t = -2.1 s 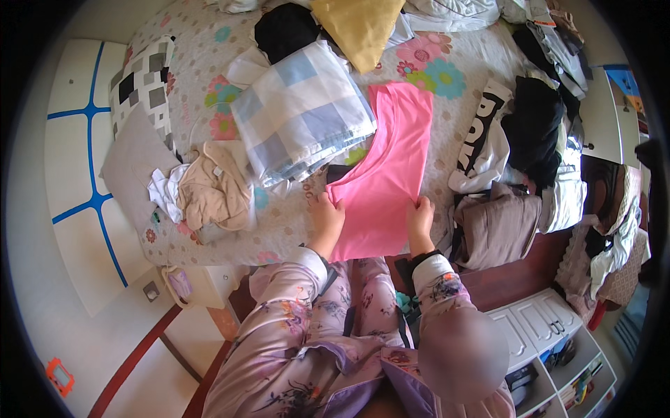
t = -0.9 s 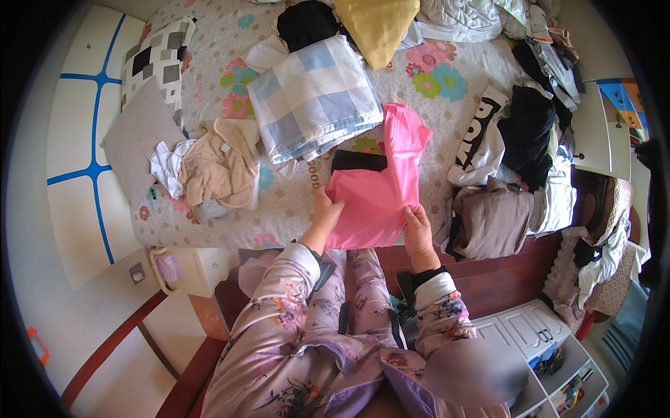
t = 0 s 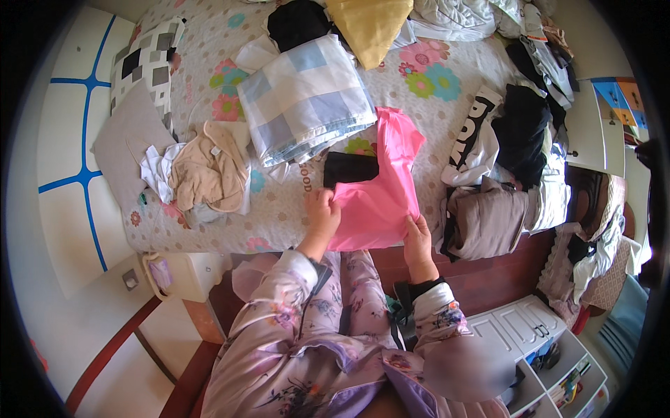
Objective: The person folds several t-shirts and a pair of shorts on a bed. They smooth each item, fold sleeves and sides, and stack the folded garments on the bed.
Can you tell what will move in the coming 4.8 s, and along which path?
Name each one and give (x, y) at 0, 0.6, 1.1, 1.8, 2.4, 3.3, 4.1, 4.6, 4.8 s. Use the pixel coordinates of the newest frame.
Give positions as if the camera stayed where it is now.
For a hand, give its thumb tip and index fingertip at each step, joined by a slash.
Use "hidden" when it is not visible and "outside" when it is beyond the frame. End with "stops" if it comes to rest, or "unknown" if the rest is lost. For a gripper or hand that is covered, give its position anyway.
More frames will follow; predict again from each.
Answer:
pink shirt: (379, 199) (390, 247) (387, 217) (362, 202) (369, 205) (382, 181) stops
beige garment: (209, 171) (209, 171) (209, 171) (209, 171) (209, 171) (209, 171) (183, 165) (151, 149) (151, 149)
white printed t-shirt: (239, 136) (239, 136) (239, 136) (239, 136) (239, 136) (239, 136) (239, 136) (194, 167) (167, 204)
left hand: (337, 200)/(332, 196) (324, 272)/(328, 249) (320, 304)/(316, 302) (328, 214)/(306, 190) (334, 231)/(331, 232) (218, 250)/(217, 234) (167, 179)/(171, 177) (183, 198)/(204, 188) (179, 208)/(201, 186)
right hand: (408, 217)/(406, 210) (468, 234)/(456, 228) (461, 295)/(456, 291) (411, 197)/(421, 194) (397, 231)/(399, 232) (416, 240)/(415, 229) (265, 184)/(275, 181) (213, 219)/(206, 198) (194, 271)/(180, 243)

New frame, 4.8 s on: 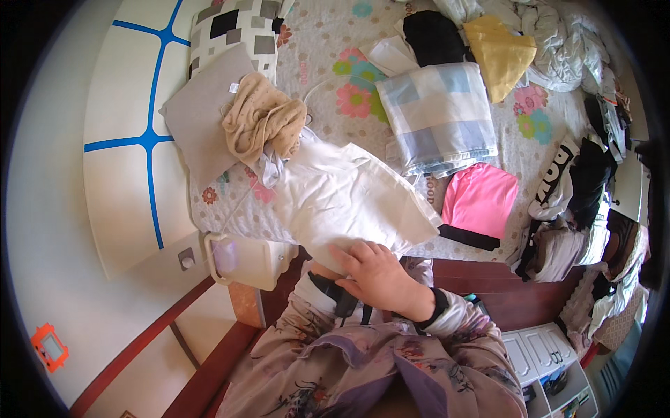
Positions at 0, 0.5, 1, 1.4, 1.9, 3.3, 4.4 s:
white printed t-shirt: (351, 204) (394, 276) (453, 411) (426, 373) (525, 337) (538, 408) outside
left hand: (335, 204)/(360, 184) (401, 277)/(405, 236) (448, 334)/(459, 294) (433, 363)/(447, 325) (386, 351)/(395, 319) unknown
right hand: (346, 275)/(337, 246) (462, 267)/(478, 249) outside (467, 343)/(502, 312) unknown

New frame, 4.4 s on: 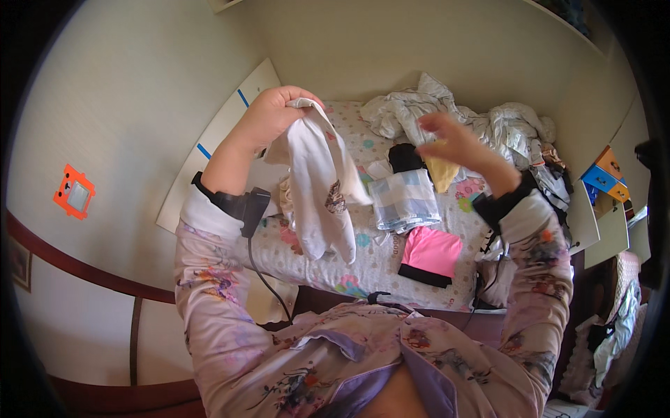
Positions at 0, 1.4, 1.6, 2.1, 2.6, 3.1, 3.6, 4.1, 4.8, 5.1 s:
white printed t-shirt: (319, 183) (296, 172) (306, 156) (323, 146) (328, 149) (327, 149) (324, 143) (348, 148) (398, 225) (394, 226)
left hand: (310, 111)/(321, 107) (196, 115)/(203, 118) (205, 100)/(209, 106) (220, 83)/(211, 102) (224, 75)/(214, 94) (223, 79)/(225, 89) (218, 79)/(223, 83) (218, 96)/(231, 95) (343, 207)/(356, 206) (356, 221)/(361, 231)
right hand: (422, 151)/(423, 123) (362, 77)/(368, 85) (371, 62)/(381, 67) (394, 65)/(398, 54) (404, 57)/(403, 55) (418, 58)/(419, 63) (413, 68)/(420, 59) (508, 114)/(477, 110) (412, 191)/(390, 192) (418, 191)/(396, 192)

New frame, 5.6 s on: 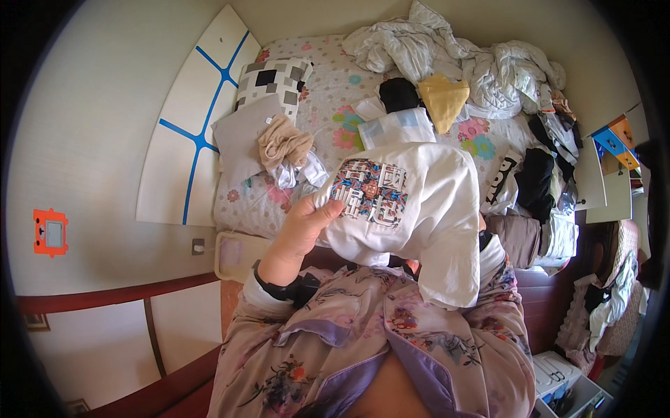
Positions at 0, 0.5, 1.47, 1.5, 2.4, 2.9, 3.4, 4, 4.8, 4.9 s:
white printed t-shirt: (403, 204) (397, 184) (478, 208) (480, 209) (423, 115) (384, 110) (371, 146) (367, 162) (368, 144) (373, 132)
left hand: (339, 202)/(350, 194) (340, 216)/(349, 205) (438, 189)/(459, 150) (431, 193)/(451, 161) (266, 49)/(262, 48) (230, 29)/(244, 23) (223, 80)/(244, 86) (235, 91)/(266, 93) (335, 138)/(354, 130) (337, 143)/(360, 130)
right hand: (454, 154)/(426, 154) (465, 134)/(442, 131) (570, 177)/(533, 126) (572, 179)/(537, 129) (561, 57)/(552, 54) (534, 85)/(515, 70) (515, 104)/(509, 104) (500, 97)/(489, 93) (382, 175)/(382, 170) (360, 196)/(362, 182)

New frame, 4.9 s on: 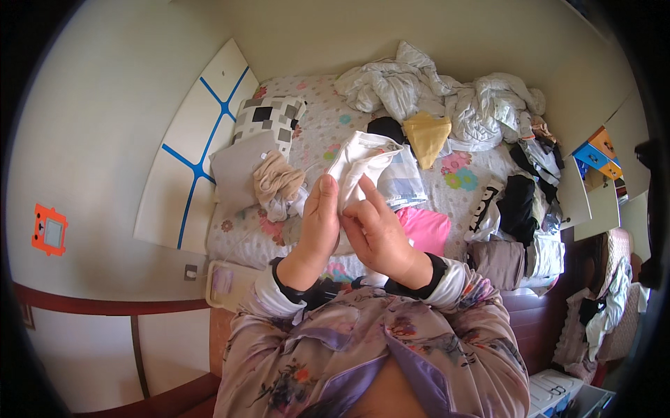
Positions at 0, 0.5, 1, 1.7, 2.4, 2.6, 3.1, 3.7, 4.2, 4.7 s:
white printed t-shirt: (359, 169) (359, 210) (375, 218) (355, 237) (416, 241) (473, 280) (545, 348) (582, 346) (611, 332) (620, 331)
left hand: (330, 179)/(348, 168) (335, 188)/(343, 166) (344, 211)/(355, 192) (355, 205)/(362, 187) (386, 226)/(401, 201) (435, 294)/(465, 256) (545, 342)/(549, 333) (593, 331)/(586, 338) (630, 278)/(628, 282) (628, 293)/(625, 295)
right hand: (348, 224)/(350, 211) (403, 196)/(426, 176) (422, 185)/(425, 167) (404, 209)/(412, 194) (484, 240)/(485, 230) (499, 298)/(510, 280) (530, 390)/(548, 381) (577, 359)/(578, 360) (596, 382)/(596, 381) unknown

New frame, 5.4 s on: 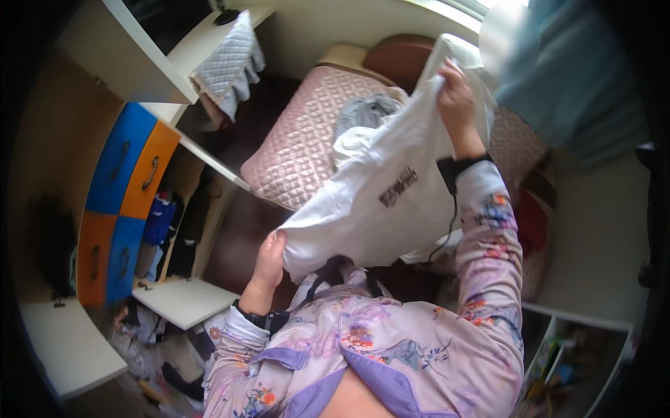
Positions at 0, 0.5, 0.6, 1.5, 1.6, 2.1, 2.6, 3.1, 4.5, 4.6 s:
white printed t-shirt: (382, 199) (363, 164) (364, 167) (351, 174) (352, 173) (350, 173) (353, 177) (349, 176) (353, 181) (353, 184)
left hand: (281, 230)/(293, 226) (251, 199)/(259, 203) (249, 199)/(258, 204) (267, 216)/(266, 217) (269, 217)/(268, 216) (263, 223)/(264, 222) (276, 232)/(277, 227) (282, 225)/(286, 226) (256, 244)/(262, 242) (253, 248)/(258, 247)
right hand: (443, 84)/(443, 66) (377, 212)/(379, 210) (387, 225)/(388, 226) (419, 232)/(420, 233) (421, 235)/(423, 237) (422, 246)/(422, 246) (422, 256)/(419, 256) (445, 230)/(441, 231) (446, 240)/(444, 244) (442, 247)/(441, 252)

